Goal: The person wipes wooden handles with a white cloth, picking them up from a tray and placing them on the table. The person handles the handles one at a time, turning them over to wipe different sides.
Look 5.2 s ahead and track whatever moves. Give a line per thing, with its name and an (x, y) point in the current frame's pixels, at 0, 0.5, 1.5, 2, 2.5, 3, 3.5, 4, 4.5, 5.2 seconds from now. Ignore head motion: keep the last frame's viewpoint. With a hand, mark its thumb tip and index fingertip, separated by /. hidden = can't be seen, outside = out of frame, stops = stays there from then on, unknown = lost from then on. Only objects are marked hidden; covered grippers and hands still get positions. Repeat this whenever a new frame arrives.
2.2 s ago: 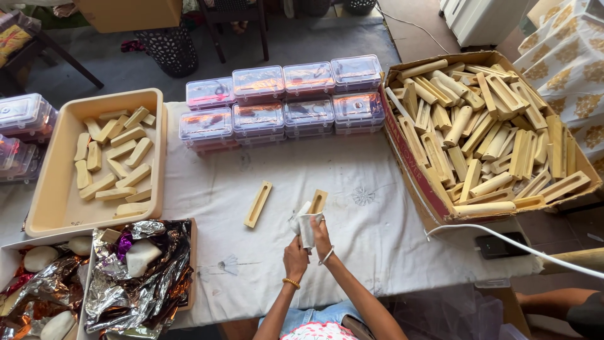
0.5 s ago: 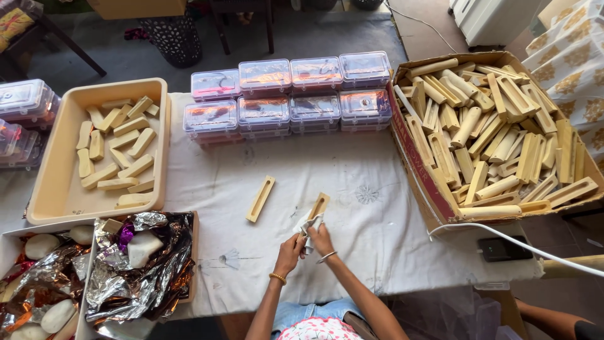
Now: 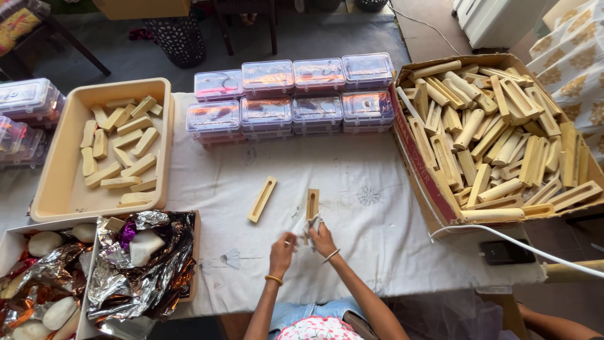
slotted wooden handle: (312, 210) (305, 220) (308, 219) (311, 219) (312, 218) (313, 217) (313, 218) (305, 219) (302, 223) (298, 231)
small white cloth: (311, 228) (307, 222) (307, 211) (313, 211) (314, 210) (314, 209) (313, 210) (304, 212) (302, 218) (315, 210)
left hand: (296, 237)/(297, 236) (298, 224)/(299, 206) (299, 233)/(307, 209) (304, 233)/(312, 208) (302, 230)/(311, 206) (304, 231)/(312, 207) (306, 230)/(310, 205) (302, 224)/(303, 210) (297, 223)/(295, 215) (284, 236)/(278, 232)
right hand: (310, 228)/(311, 225) (312, 230)/(311, 221) (310, 221)/(313, 214) (314, 219)/(316, 211) (313, 220)/(318, 214) (314, 219)/(317, 213) (314, 218)/(316, 211) (312, 222)/(307, 207) (308, 229)/(301, 214) (321, 212)/(320, 211)

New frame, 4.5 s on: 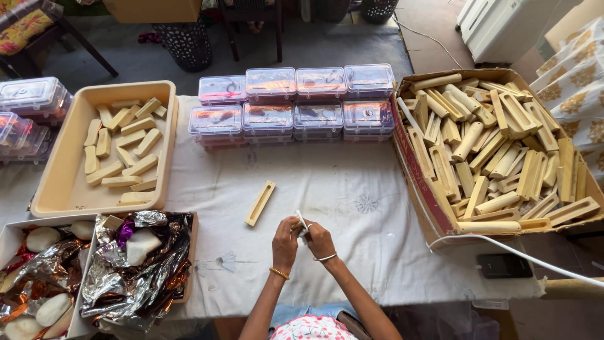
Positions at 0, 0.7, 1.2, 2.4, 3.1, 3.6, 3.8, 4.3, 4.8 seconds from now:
slotted wooden handle: (302, 228) (298, 235) (310, 230) (304, 231) (307, 228) (312, 235) (308, 228) (308, 235) (278, 216)
small white cloth: (302, 223) (315, 216) (329, 210) (314, 211) (305, 217) (321, 217) (306, 226) (317, 218) (316, 216)
left hand: (298, 227)/(296, 219) (284, 240)/(278, 236) (299, 242)/(299, 234) (302, 239)/(304, 260) (306, 241)/(306, 261) (305, 249)/(304, 261) (301, 243)/(301, 249) (304, 244)/(306, 258) (278, 233)/(283, 235)
right hand: (308, 233)/(301, 219) (322, 218)/(320, 216) (336, 211)/(333, 213) (342, 215)/(315, 201) (312, 220)/(315, 210) (325, 219)/(329, 209) (311, 228)/(313, 225) (318, 222)/(318, 218) (322, 218)/(324, 221)

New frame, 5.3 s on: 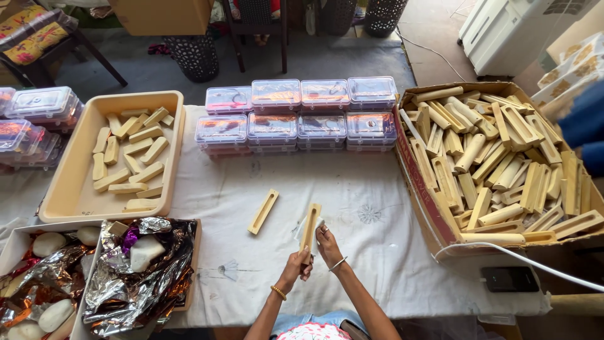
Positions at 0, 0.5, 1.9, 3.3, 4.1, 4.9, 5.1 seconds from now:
slotted wooden handle: (310, 230) (319, 232) (323, 252) (317, 235) (304, 243) (305, 238) (307, 237)
small white cloth: (316, 228) (318, 236) (341, 229) (334, 231) (333, 237) (303, 237) (298, 247)
left hand: (305, 245)/(311, 261) (311, 251)/(312, 266) (314, 257)/(304, 266) (310, 252)/(315, 258) (302, 258)/(303, 255) (298, 254)/(299, 244) (302, 254)/(304, 245)
right hand: (318, 228)/(314, 224) (314, 226)/(307, 228) (332, 222)/(334, 229) (332, 223)/(324, 224) (331, 238)/(344, 223) (307, 243)/(307, 236) (306, 254)/(304, 248)

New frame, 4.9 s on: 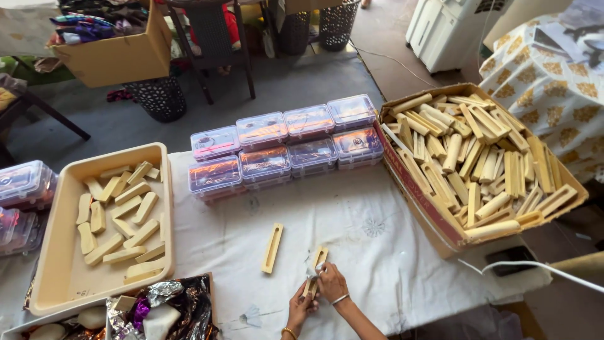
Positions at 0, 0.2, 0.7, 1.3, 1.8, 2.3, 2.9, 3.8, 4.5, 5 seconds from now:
slotted wooden handle: (315, 272) (317, 270) (320, 271) (319, 271) (318, 273) (320, 271) (328, 276) (327, 277) (328, 278) (331, 280)
small white cloth: (314, 273) (312, 284) (322, 255) (332, 250) (332, 256) (332, 259) (312, 287) (312, 288) (314, 289) (312, 295)
right hand: (320, 277)/(318, 271) (321, 289)/(318, 284) (328, 258)/(328, 258) (330, 267)/(328, 253) (342, 267)/(330, 251) (340, 269)/(331, 251) (316, 308)/(310, 283) (315, 286)/(307, 282) (320, 283)/(313, 278) (318, 289)/(312, 280)

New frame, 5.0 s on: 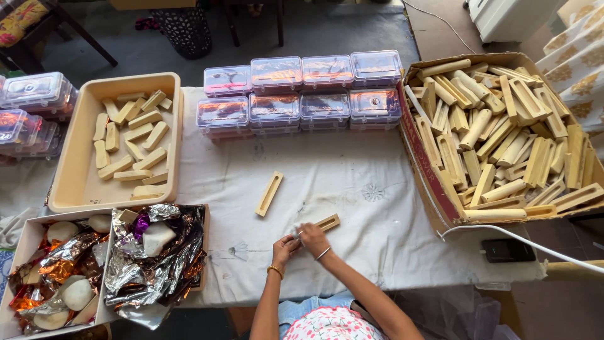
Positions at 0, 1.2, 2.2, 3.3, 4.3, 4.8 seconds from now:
small white cloth: (295, 238) (303, 231) (310, 230) (330, 219) (318, 225) (322, 224)
right hand: (302, 235)/(298, 225) (310, 238)/(301, 225) (321, 232)/(307, 220) (337, 225)/(327, 211) (325, 234)/(316, 215) (332, 228)/(320, 213)

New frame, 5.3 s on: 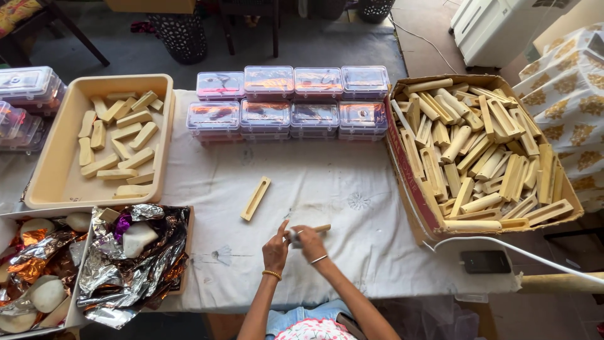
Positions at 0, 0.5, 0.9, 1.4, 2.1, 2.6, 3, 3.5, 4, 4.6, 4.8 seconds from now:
small white cloth: (293, 237) (325, 232) (303, 239) (307, 240) (301, 238) (312, 239) (309, 238) (297, 243) (294, 244) (301, 243) (292, 237)
left hand: (290, 238)/(287, 220) (291, 238)/(289, 228) (290, 235)/(293, 223) (288, 230)/(292, 223) (288, 234)/(289, 229) (294, 236)/(293, 230) stops
right hand: (301, 238)/(293, 228) (324, 235)/(322, 226) (303, 240)/(303, 231) (306, 240)/(305, 232) (305, 238)/(300, 230) (316, 238)/(313, 233) (314, 240)/(308, 232) (301, 240)/(296, 237) (300, 239)/(301, 237) (307, 241)/(307, 233) (298, 236)/(291, 226)

